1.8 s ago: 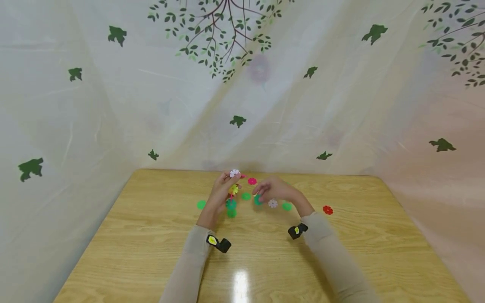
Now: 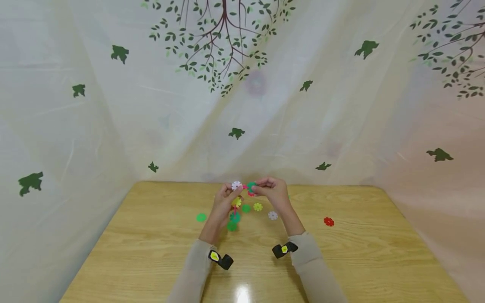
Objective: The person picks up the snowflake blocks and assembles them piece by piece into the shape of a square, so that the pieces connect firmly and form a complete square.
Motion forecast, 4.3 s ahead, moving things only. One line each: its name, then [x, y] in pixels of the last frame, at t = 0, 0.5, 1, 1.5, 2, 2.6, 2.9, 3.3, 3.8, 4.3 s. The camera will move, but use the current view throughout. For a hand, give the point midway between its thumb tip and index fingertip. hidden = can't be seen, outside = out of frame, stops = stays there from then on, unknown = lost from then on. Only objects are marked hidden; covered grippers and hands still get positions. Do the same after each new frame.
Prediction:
multicolored snowflake block assembly: [237, 203] [240, 205] [248, 219] stops
teal snowflake block: [252, 187] [253, 188] [255, 199] stops
white snowflake block: [273, 215] [273, 215] [273, 215] [273, 215] [273, 214] [272, 217] [274, 217] [270, 209] [265, 197] [261, 194]
left hand: [240, 188] [245, 189] [253, 199] [255, 202] [255, 201] stops
right hand: [254, 186] [256, 187] [256, 197] [263, 200] [272, 213] [272, 218] [272, 217] [270, 208] [265, 196] [262, 195]

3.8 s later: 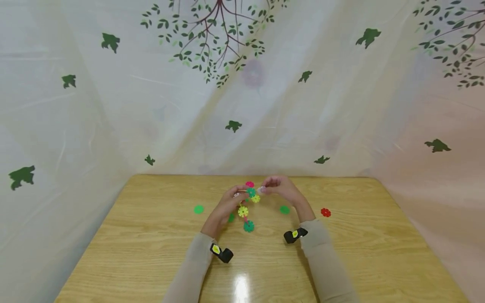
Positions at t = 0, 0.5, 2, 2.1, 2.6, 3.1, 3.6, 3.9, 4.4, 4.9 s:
right hand: [262, 189] [259, 188] [260, 188] [260, 189] [259, 191] [260, 195] [278, 202] [283, 206] [284, 210] [278, 206]

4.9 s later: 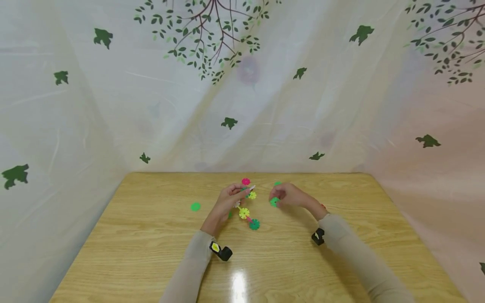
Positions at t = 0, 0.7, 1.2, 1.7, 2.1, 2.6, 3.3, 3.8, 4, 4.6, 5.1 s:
teal snowflake block: [245, 190] [244, 189] [244, 189] [242, 190] [242, 190] [243, 190] [248, 201] stops
green snowflake block: [274, 202] [260, 182] [256, 182] [255, 182] [253, 183] [253, 183] [252, 186] stops
right hand: [274, 202] [261, 179] [257, 179] [256, 179] [255, 180] [255, 180] [254, 181] [270, 184] [284, 187] [316, 205] [316, 208]

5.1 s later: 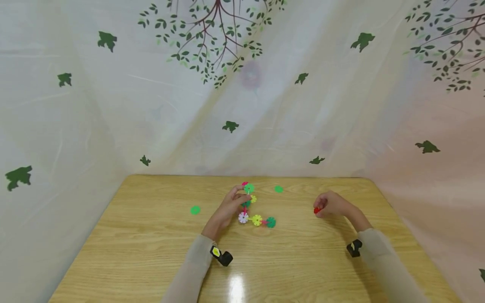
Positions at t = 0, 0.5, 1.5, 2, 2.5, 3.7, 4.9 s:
red snowflake block: [318, 210] [312, 205] [262, 188] [258, 187] [257, 189] [255, 192] [253, 190]
right hand: [316, 212] [309, 210] [262, 188] [256, 188] [255, 190] stops

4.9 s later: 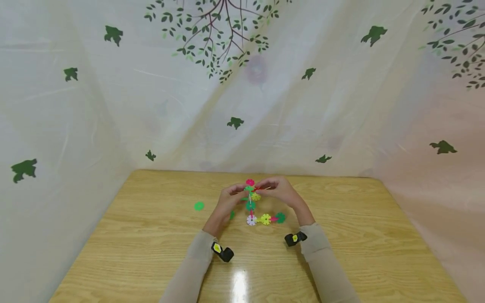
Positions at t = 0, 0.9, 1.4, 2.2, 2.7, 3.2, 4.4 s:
green snowflake block: hidden [283, 187] [283, 186] [278, 194] [269, 189] [263, 188] [259, 190]
right hand: [257, 189] [286, 184] [284, 187] [278, 190] [269, 186] [263, 185] [261, 188]

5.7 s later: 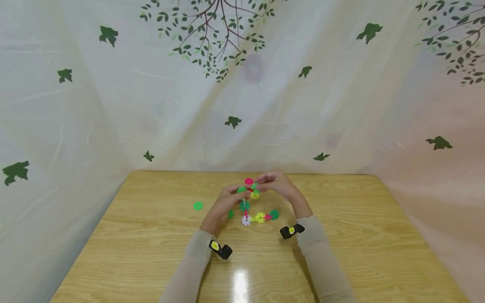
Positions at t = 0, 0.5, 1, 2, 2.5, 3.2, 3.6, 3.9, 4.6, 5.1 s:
multicolored snowflake block assembly: [246, 219] [240, 219] [240, 219] [239, 218] [238, 220] stops
teal snowflake block: [245, 205] [239, 206] [239, 206] [238, 207] stops
green snowflake block: [242, 190] [236, 189] [236, 190] [235, 191] stops
red snowflake block: [250, 189] [244, 189] [244, 189] [242, 189] stops
green snowflake block: [255, 187] [251, 190] [251, 191] [250, 189] [250, 189] [246, 188] stops
right hand: [257, 184] [255, 184] [256, 191] [258, 195] [261, 197] [259, 187] [257, 186] stops

